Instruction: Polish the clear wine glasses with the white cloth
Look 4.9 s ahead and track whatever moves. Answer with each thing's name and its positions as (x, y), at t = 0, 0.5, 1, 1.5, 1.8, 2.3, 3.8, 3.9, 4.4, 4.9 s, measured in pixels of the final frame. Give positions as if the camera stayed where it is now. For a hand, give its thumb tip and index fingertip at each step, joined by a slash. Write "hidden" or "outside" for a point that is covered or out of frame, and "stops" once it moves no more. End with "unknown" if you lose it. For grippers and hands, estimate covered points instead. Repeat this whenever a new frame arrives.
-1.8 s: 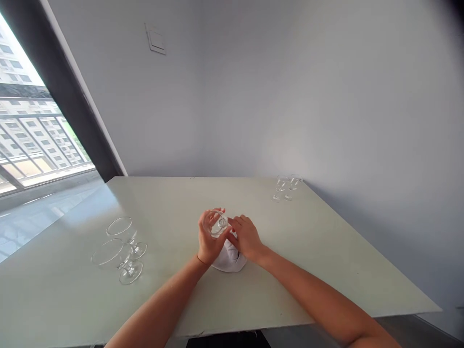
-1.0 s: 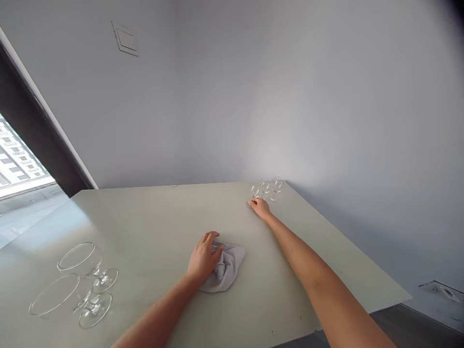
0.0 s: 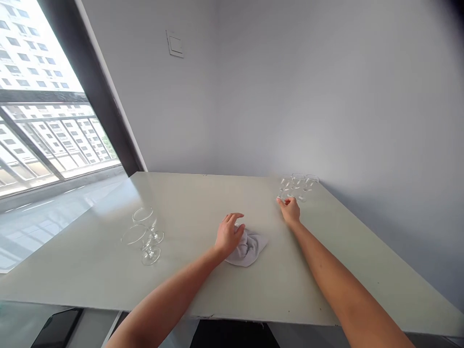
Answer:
white cloth: (247, 248) (247, 248) (247, 248) (247, 248) (235, 246) (240, 245) (240, 224) (241, 226) (244, 227) (235, 225)
clear wine glass: (139, 241) (139, 241) (148, 231) (161, 209) (165, 211) stops
left hand: (242, 225)/(245, 217) (163, 251)/(120, 256) (160, 232)/(147, 221) (173, 217)/(163, 208) (173, 221)/(161, 214) (224, 250)/(222, 245) (211, 221)/(211, 222) (213, 217)/(213, 220) (218, 222)/(217, 219) (197, 211)/(191, 207)
right hand: (278, 199)/(285, 201) (281, 206)/(285, 207) (280, 209)/(283, 209) (260, 218)/(260, 218) (244, 233)/(243, 235) (249, 228)/(249, 230) (266, 212)/(266, 214) (266, 212)/(266, 214) (265, 218)/(265, 215) (239, 241)/(233, 232)

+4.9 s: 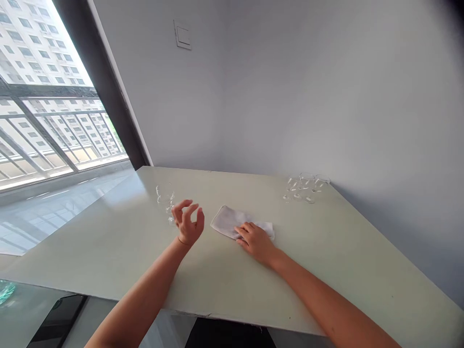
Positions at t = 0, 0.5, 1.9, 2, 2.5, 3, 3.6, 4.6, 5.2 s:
white cloth: (236, 223) (262, 231) (242, 246) (245, 244) (256, 232) (254, 234) (247, 228) (251, 217) (248, 223)
clear wine glass: (168, 206) (165, 203) (234, 225) (238, 223) (251, 217) (249, 219) (243, 223) (249, 221) (253, 214)
left hand: (198, 208)/(192, 203) (173, 199)/(157, 201) (231, 230)/(241, 222) (236, 230)/(243, 221) (245, 226)/(246, 210) (239, 224)/(236, 219) (233, 227)/(227, 231) (242, 230)/(244, 216) (241, 230)/(243, 209)
right hand: (240, 240)/(235, 231) (261, 225)/(262, 228) (239, 235)/(238, 237) (245, 228)/(242, 231) (257, 222)/(252, 224) (255, 222)/(250, 224) (252, 231)/(245, 228) (262, 212)/(254, 212) (247, 224)/(242, 217)

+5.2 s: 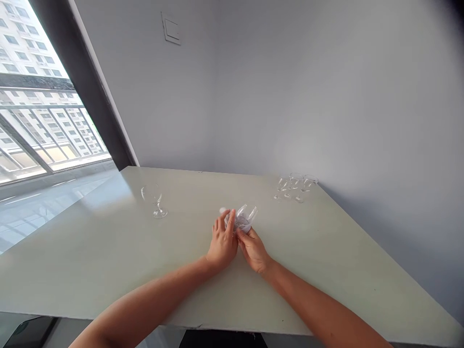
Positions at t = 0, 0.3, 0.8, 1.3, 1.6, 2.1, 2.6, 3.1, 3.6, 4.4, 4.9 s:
white cloth: (240, 225) (239, 239) (238, 235) (226, 234) (226, 244) (232, 239) (228, 259) stops
clear wine glass: (245, 217) (239, 215) (231, 225) (214, 214) (222, 216) (214, 217) (214, 211) (249, 202) (270, 188) stops
left hand: (233, 233)/(235, 211) (238, 228)/(234, 212) (231, 222)/(230, 216) (221, 215)/(220, 217) (229, 222)/(228, 221) (229, 221)/(224, 216) (223, 218)/(217, 212) (233, 233)/(232, 223) (234, 234)/(236, 233) (234, 233)/(236, 233) (186, 204)/(185, 199)
right hand: (239, 228)/(235, 219) (245, 226)/(239, 228) (247, 221)/(242, 227) (239, 245)/(231, 232) (237, 244)/(229, 243) (235, 235)/(232, 237) (237, 228)/(233, 224) (245, 208)/(244, 211) (267, 198)/(267, 203) (264, 196)/(267, 198) (265, 202)/(267, 211)

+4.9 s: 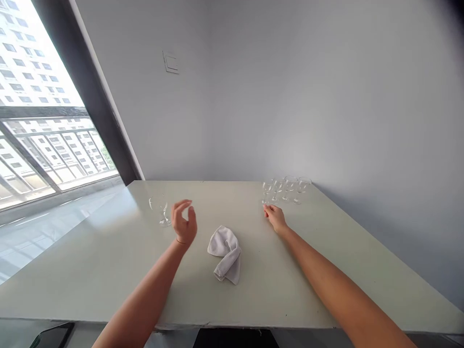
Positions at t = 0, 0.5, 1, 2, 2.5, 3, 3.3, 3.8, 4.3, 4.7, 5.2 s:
white cloth: (225, 253) (223, 256) (233, 228) (251, 213) (233, 220) (239, 232) (236, 237) (232, 225) (234, 224) (236, 228) (245, 220)
clear wine glass: (159, 208) (159, 208) (190, 199) (224, 207) (226, 210) (227, 210) (227, 208) (224, 209) (231, 216) (234, 213) (239, 210)
left hand: (191, 209)/(189, 205) (166, 220)/(152, 213) (197, 203)/(193, 201) (223, 213)/(217, 201) (224, 216)/(221, 203) (227, 217)/(222, 206) (225, 216)/(220, 205) (224, 215)/(220, 205) (225, 220)/(228, 209) (231, 220)/(230, 209) (236, 222)/(232, 213)
right hand: (264, 205)/(266, 214) (224, 236)/(231, 245) (239, 213)/(239, 218) (252, 200)/(251, 198) (233, 216)/(226, 210) (236, 211)/(236, 208) (239, 211)/(241, 209) (234, 214)/(230, 208) (232, 229)/(227, 222) (237, 222)/(233, 219) (243, 221)/(237, 217)

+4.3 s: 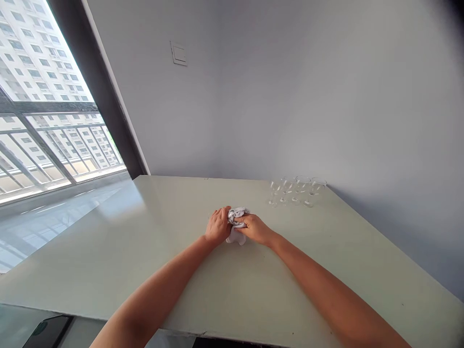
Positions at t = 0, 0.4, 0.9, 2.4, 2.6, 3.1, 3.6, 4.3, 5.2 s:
white cloth: (237, 225) (240, 230) (249, 223) (242, 229) (243, 220) (256, 199) (243, 230) (249, 192) (236, 221)
clear wine glass: (235, 216) (238, 213) (243, 210) (237, 215) (236, 215) (232, 204) (238, 215) (234, 207) (239, 204)
left hand: (229, 220)/(231, 208) (234, 220)/(234, 209) (240, 223)/(236, 213) (231, 219)/(231, 213) (233, 222)/(230, 223) (228, 215)/(226, 212) (230, 218)/(232, 210) (226, 218)/(226, 213) (235, 221)/(231, 203)
right hand: (236, 230)/(230, 222) (241, 223)/(237, 220) (247, 222)/(241, 217) (243, 227)/(234, 219) (246, 224)/(235, 221) (258, 201)/(254, 195) (243, 226)/(237, 219) (248, 211)/(241, 204) (239, 212)/(234, 209)

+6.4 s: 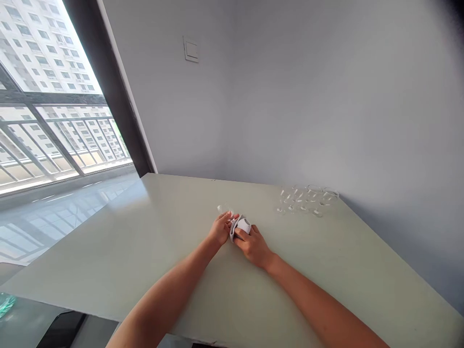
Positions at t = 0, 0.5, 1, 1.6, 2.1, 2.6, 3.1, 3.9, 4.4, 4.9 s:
white cloth: (241, 227) (238, 235) (238, 270) (238, 270) (237, 269) (230, 270) (231, 260) (182, 195) (92, 233) (190, 277)
clear wine glass: (225, 215) (213, 206) (239, 208) (268, 199) stops
left hand: (231, 212)/(232, 214) (214, 202)/(216, 202) (245, 217)/(236, 204) (240, 242)/(243, 235) (234, 242)/(242, 235) (226, 229)/(230, 227) (243, 272)/(240, 246) (193, 196)/(188, 190) (113, 226)/(105, 221) (191, 301)/(204, 268)
right hand: (239, 242)/(229, 239) (233, 250)/(230, 236) (242, 221)/(242, 222) (266, 207)/(264, 206) (270, 212)/(271, 213) (230, 324)/(226, 296) (261, 256)/(256, 259) (270, 260)/(265, 266) (268, 265)/(263, 270) (264, 271)/(256, 269)

